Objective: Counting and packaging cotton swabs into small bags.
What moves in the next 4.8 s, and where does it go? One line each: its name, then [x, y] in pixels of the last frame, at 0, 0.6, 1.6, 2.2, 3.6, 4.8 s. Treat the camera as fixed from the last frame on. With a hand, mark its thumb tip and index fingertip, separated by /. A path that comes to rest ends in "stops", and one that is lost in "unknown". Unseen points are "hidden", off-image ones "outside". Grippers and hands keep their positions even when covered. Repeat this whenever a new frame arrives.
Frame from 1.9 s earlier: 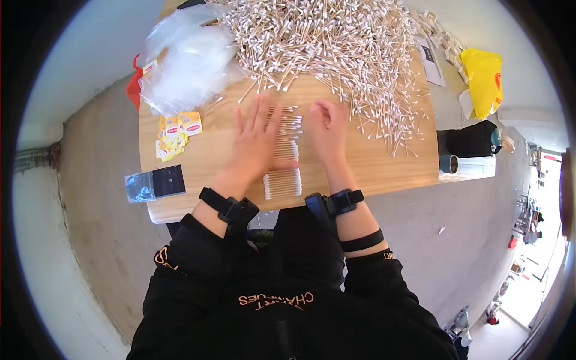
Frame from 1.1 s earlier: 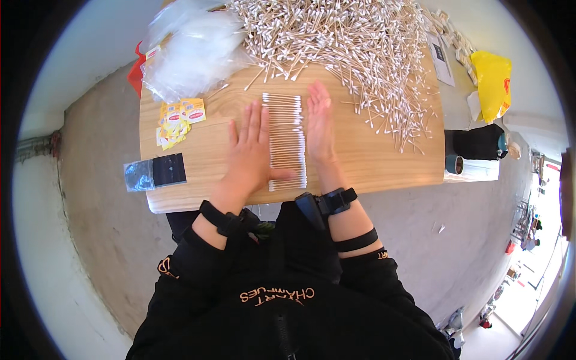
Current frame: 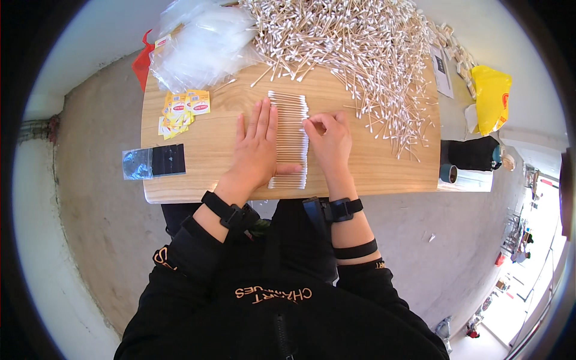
right hand: [306, 125]/[313, 124] [314, 110]/[314, 96] [330, 104]/[329, 93] [316, 88]/[321, 76] [308, 77]/[313, 71] [316, 85]/[316, 78]

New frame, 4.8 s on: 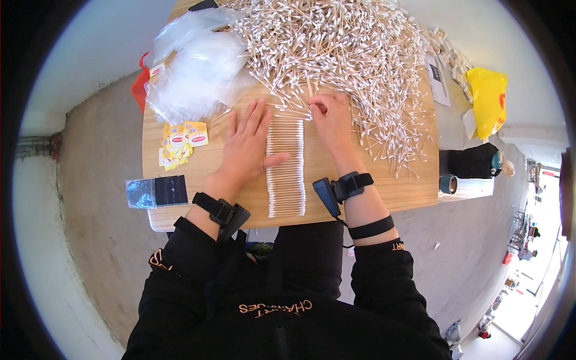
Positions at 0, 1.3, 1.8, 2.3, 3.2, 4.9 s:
left hand: [287, 154]/[269, 108] [278, 139]/[267, 110] [277, 139]/[266, 113] unknown
right hand: [312, 109]/[312, 102] [312, 109]/[310, 104] [315, 102]/[312, 101] [304, 99]/[310, 97] [319, 113]/[321, 106] [301, 101]/[299, 97]

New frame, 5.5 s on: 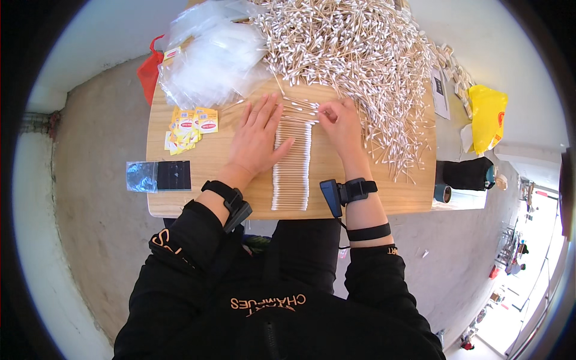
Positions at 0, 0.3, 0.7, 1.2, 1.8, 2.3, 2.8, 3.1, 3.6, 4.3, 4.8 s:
left hand: [291, 138]/[280, 104] [291, 138]/[280, 105] [291, 139]/[281, 105] [294, 142]/[284, 106] [292, 141]/[281, 106] [290, 141]/[289, 112] [291, 140]/[286, 106] [288, 135]/[273, 99] [291, 136]/[273, 98] [307, 149]/[292, 98] [310, 157]/[295, 103]
right hand: [321, 115]/[322, 110] [321, 114]/[322, 111] [337, 113]/[341, 109] [319, 108]/[322, 105] [347, 109]/[349, 107] [317, 120]/[320, 115] [315, 116]/[318, 112] [320, 108]/[326, 99] [318, 100]/[319, 92] [338, 121]/[344, 111] [342, 122]/[345, 115]

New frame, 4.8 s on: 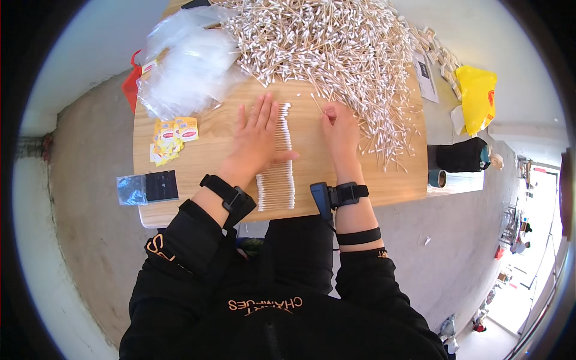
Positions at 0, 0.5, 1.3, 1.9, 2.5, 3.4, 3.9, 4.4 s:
right hand: [324, 116]/[327, 109] [348, 118]/[355, 112] [286, 99]/[286, 95] [289, 121]/[292, 116] [289, 108]/[291, 104] [299, 92]/[294, 81] [307, 90]/[297, 78] [293, 101]/[307, 85]

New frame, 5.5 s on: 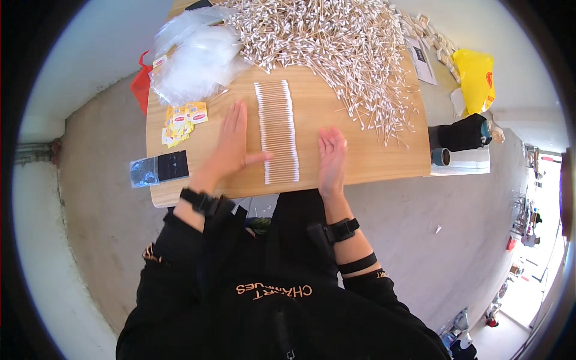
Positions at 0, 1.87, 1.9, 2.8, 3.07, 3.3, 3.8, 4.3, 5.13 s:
small batch of cotton swabs: hidden [284, 163] [284, 163] [278, 169] [255, 169] [228, 164] [227, 164] [188, 162] [178, 164]
left hand: [272, 156]/[243, 104] [293, 206]/[280, 154] [293, 206]/[280, 154] [279, 198]/[268, 157] [258, 190]/[246, 158] [237, 192]/[216, 154] [241, 200]/[215, 154] [195, 178]/[180, 148] [164, 175]/[154, 169]
right hand: [345, 139]/[331, 128] [295, 148]/[304, 146] [295, 148]/[304, 147] [290, 159]/[293, 147] [257, 161]/[266, 144] [228, 155]/[236, 139] [225, 150]/[230, 135] [186, 150]/[190, 132] [183, 143]/[176, 128]

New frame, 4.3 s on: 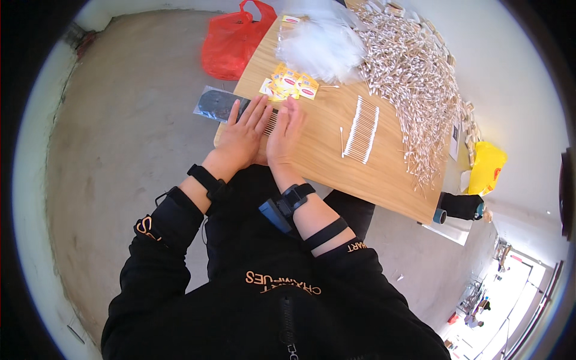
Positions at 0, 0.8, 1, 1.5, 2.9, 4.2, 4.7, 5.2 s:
small batch of cotton swabs: [267, 121] [253, 118] [252, 119] [239, 115] [232, 111] stops
yellow and white label card: [308, 88] [308, 88] [308, 88] [308, 88] [319, 92] [261, 113] [243, 114] [237, 112]
left hand: [263, 140]/[268, 105] [234, 120]/[228, 108] [231, 118]/[225, 111] [232, 109]/[227, 106] [215, 94]/[217, 99] [203, 98]/[191, 100] [216, 93]/[219, 98] [215, 95]/[214, 100]
right hand: [282, 111]/[290, 98] [273, 102]/[275, 85] [271, 103]/[274, 86] [256, 98]/[259, 82] [303, 99]/[327, 86] [265, 112]/[271, 107] [248, 113]/[255, 107] [269, 119]/[280, 109]

